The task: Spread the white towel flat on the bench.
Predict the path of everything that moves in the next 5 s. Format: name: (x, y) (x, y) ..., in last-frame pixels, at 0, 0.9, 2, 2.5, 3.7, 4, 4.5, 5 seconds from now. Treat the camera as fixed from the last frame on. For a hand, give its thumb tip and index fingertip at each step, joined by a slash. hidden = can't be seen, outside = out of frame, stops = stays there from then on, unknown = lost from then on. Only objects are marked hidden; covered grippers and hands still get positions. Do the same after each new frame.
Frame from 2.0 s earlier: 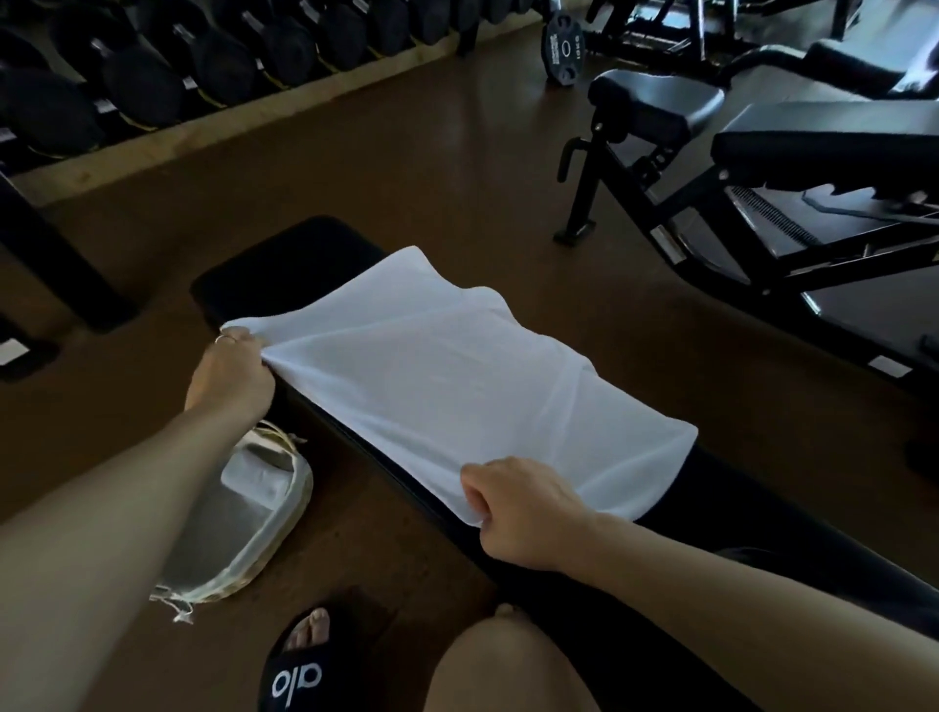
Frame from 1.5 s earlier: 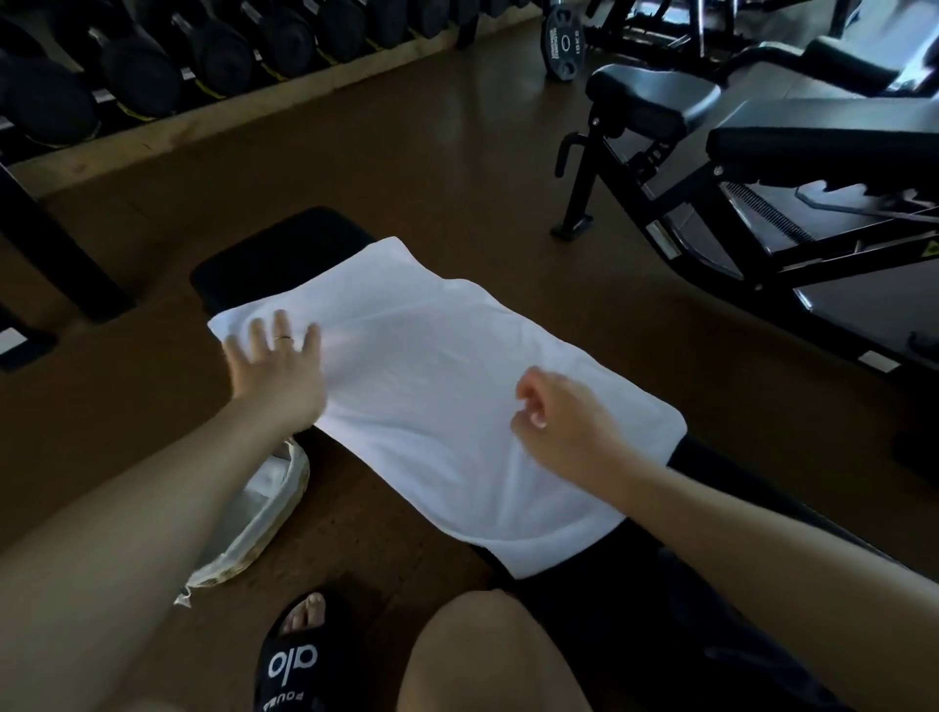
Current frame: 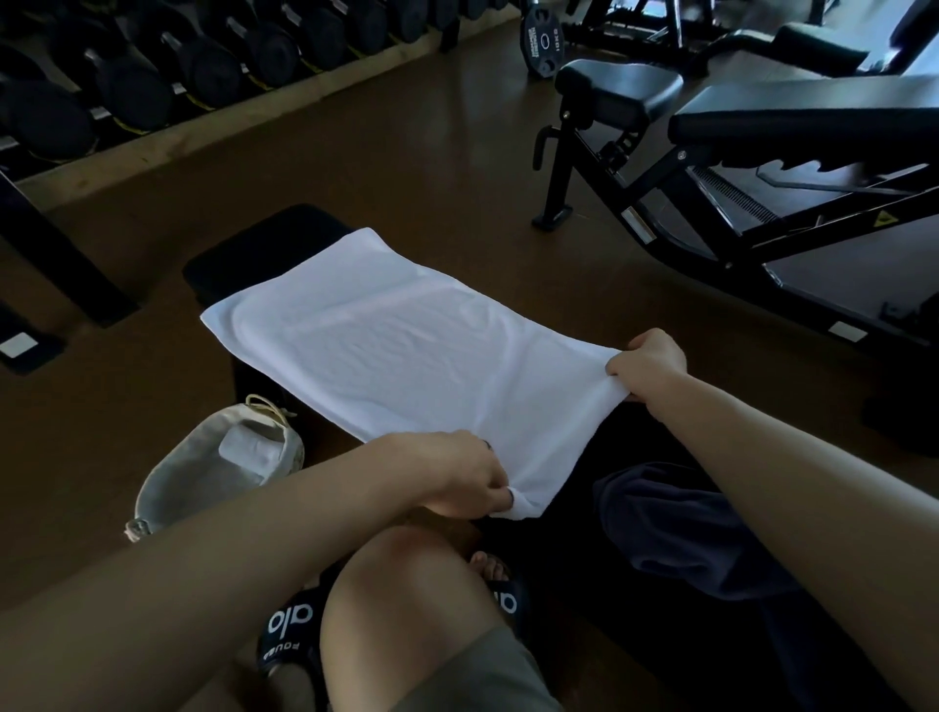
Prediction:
white towel: (418, 360) (407, 352) (437, 401) (437, 401) (415, 364) (402, 355) (386, 348) (397, 356)
left hand: (510, 488)/(484, 507) (542, 482)/(526, 499) (367, 374)/(344, 345) (318, 323)/(304, 302) (222, 278)/(222, 293) (203, 270)/(203, 291) (186, 274)/(199, 290) (330, 291)/(314, 260)
right hand: (621, 371)/(635, 345) (609, 381)/(622, 367) (539, 355)/(541, 310) (372, 316)/(364, 295) (367, 210)/(362, 204) (353, 206)/(354, 202) (339, 198)/(345, 208) (321, 260)/(305, 246)

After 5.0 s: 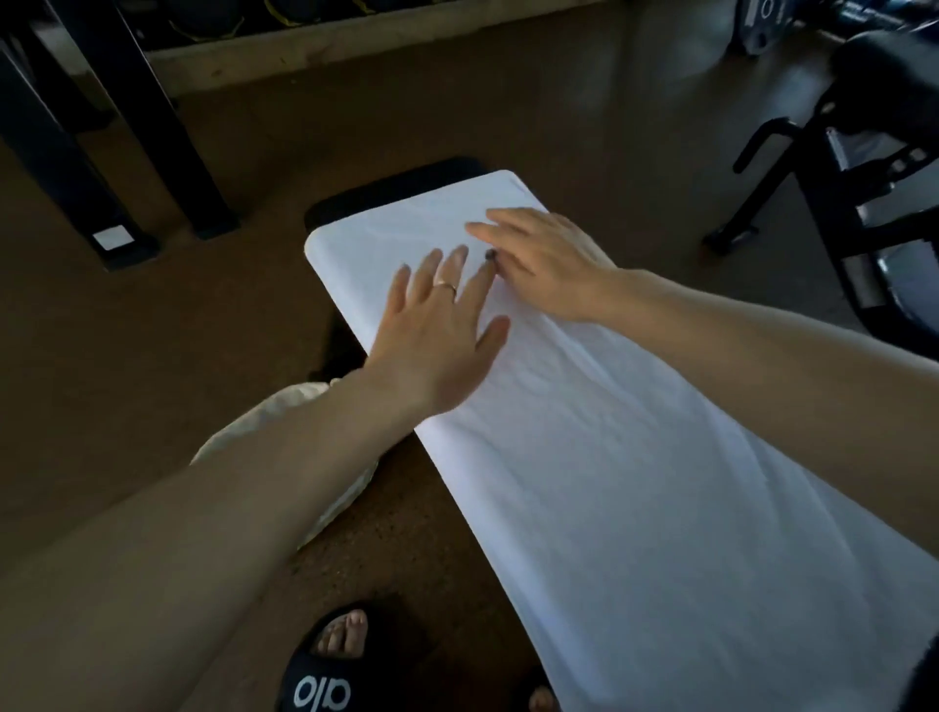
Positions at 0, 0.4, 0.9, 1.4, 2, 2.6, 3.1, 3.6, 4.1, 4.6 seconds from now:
white towel: (587, 448) (587, 448) (587, 448) (587, 448) (587, 448) (640, 487) (655, 494) (679, 518) stops
left hand: (509, 310)/(492, 252) (507, 346)/(477, 281) (506, 346)/(476, 280) (504, 347)/(473, 284) (679, 557)/(643, 443) outside outside outside outside outside
right hand: (495, 250)/(473, 222) (505, 239)/(484, 203) (487, 203)/(468, 181) (505, 245)/(489, 205) (754, 487)/(733, 422) (934, 571)/(932, 589) outside outside (894, 556)/(877, 487) (830, 613)/(813, 515)

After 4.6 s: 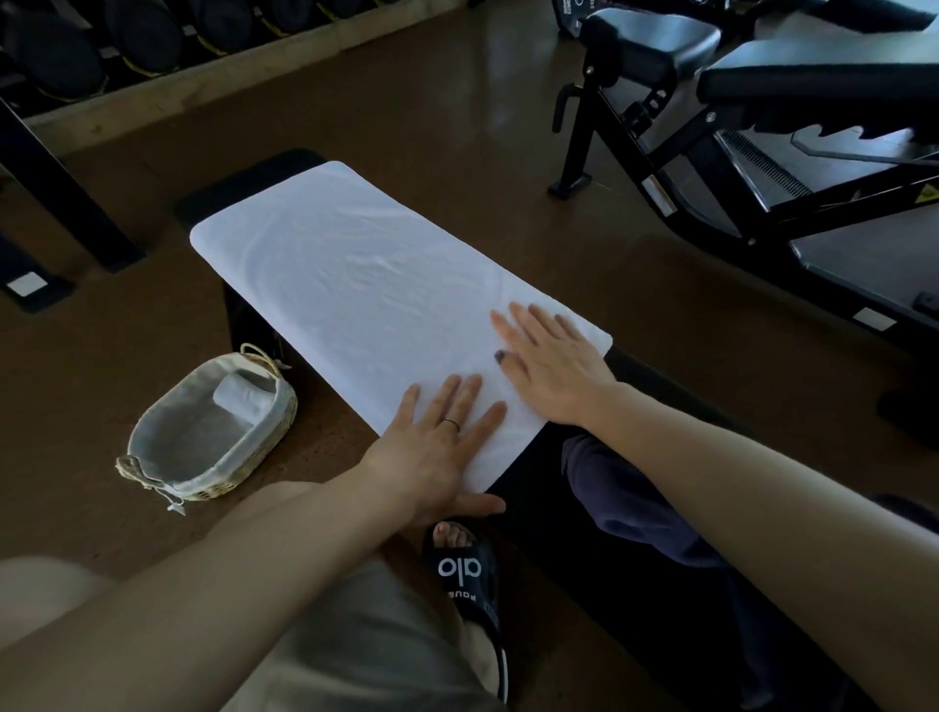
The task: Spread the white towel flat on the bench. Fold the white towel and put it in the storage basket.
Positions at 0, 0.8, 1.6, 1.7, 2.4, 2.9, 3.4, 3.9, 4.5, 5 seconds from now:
white towel: (396, 308) (396, 310) (398, 318) (398, 318) (398, 318) (398, 318) (398, 318) (398, 318) (384, 308) (383, 291)
left hand: (502, 497)/(502, 397) (496, 454)/(478, 440) (486, 412)/(466, 400) (465, 403)/(454, 365) (318, 271)/(315, 241) (301, 226)/(287, 196) (265, 211)/(244, 188) (222, 216)/(192, 200) (198, 221)/(198, 234) (178, 151)/(186, 172)
right hand: (504, 346)/(503, 305) (497, 357)/(484, 321) (524, 313)/(535, 275) (506, 331)/(507, 296) (360, 244)/(349, 223) (313, 213)/(304, 193) (317, 175)/(314, 158) (333, 158)/(340, 153) (343, 162)/(343, 144) (362, 102)/(358, 96)

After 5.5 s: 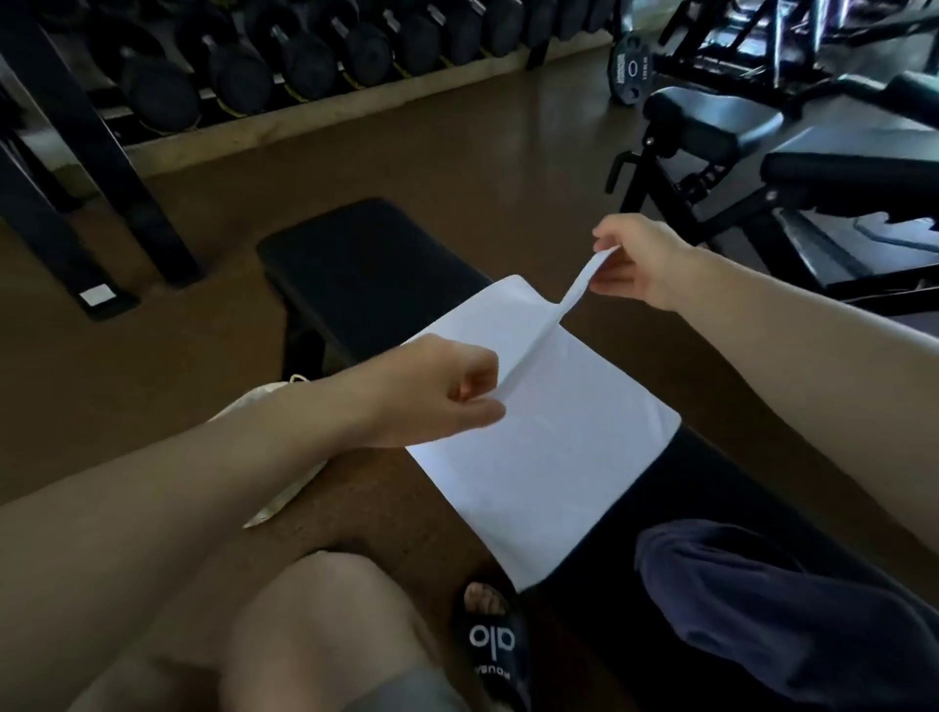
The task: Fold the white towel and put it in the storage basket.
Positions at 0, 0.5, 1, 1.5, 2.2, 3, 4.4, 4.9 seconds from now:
white towel: (536, 404) (525, 415) (524, 419) (524, 432) (504, 415) (499, 409) (486, 392) (482, 396)
left hand: (508, 402)/(481, 408) (539, 553)/(519, 541) (558, 577)/(518, 568) (400, 389)/(343, 392) (363, 356)/(361, 357) (344, 354)/(339, 358) (392, 400)/(401, 410) (420, 450)/(429, 441)
right hand: (595, 244)/(593, 246) (667, 396)/(658, 383) (671, 422)/(684, 413) (568, 340)/(575, 324) (525, 280)/(523, 266) (508, 280)/(515, 282) (556, 331)/(577, 350) (596, 367)/(606, 380)

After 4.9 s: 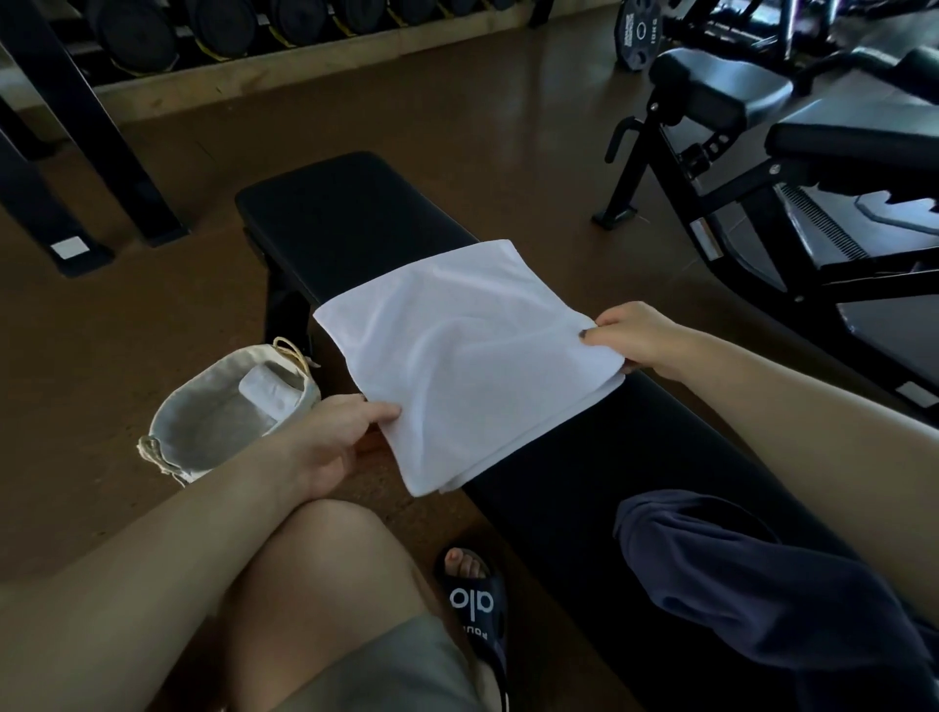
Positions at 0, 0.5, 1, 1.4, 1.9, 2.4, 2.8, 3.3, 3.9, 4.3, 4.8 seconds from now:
left hand: (400, 411)/(410, 403) (417, 459)/(426, 442) (433, 454)/(434, 448) (438, 457)/(427, 461) (408, 469)/(427, 475) (401, 461)/(408, 472) (401, 469)/(409, 486) (456, 391)/(453, 341) (399, 317)/(383, 282) (387, 298)/(366, 265) (365, 303)/(320, 273)
right hand: (584, 334)/(593, 348) (613, 356)/(613, 356) (611, 363)/(616, 358) (603, 366)/(611, 358) (598, 357)/(599, 350) (607, 372)/(618, 368) (622, 363)/(626, 376) (477, 356)/(458, 325) (470, 296)/(460, 268) (471, 266)/(462, 243) (512, 264)/(541, 254)

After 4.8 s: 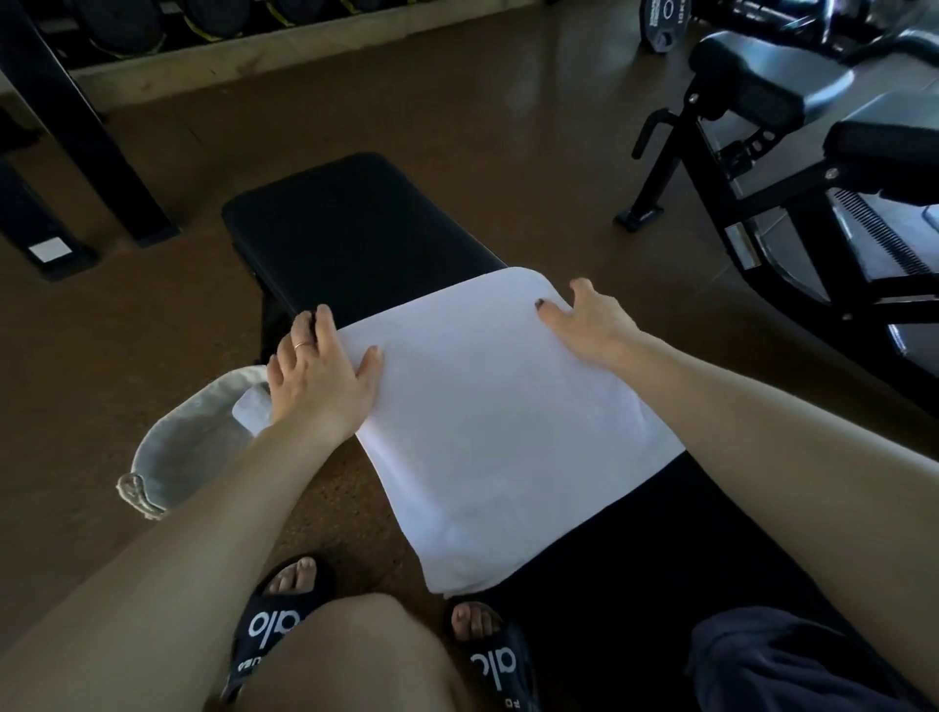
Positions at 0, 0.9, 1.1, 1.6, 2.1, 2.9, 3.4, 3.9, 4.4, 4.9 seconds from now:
white towel: (499, 418) (479, 402) (489, 403) (553, 399) (630, 372) (659, 269) (554, 483) (540, 523) (523, 436) (513, 422)
left hand: (372, 345)/(318, 307) (644, 464)/(615, 417) (629, 453)/(654, 406) (635, 486)/(663, 473) (491, 234)/(462, 243) (387, 266)/(425, 247) (401, 547)/(398, 534) (369, 494)/(362, 519) (380, 338)/(387, 366) (394, 339)/(390, 369)
right hand: (544, 297)/(576, 281) (530, 281)/(557, 244) (539, 282)/(556, 239) (652, 254)/(642, 236) (810, 239)/(804, 217) (768, 272)/(778, 254) (712, 554)/(689, 544) (729, 532)/(700, 525) (657, 370)/(647, 385) (642, 352)/(642, 368)

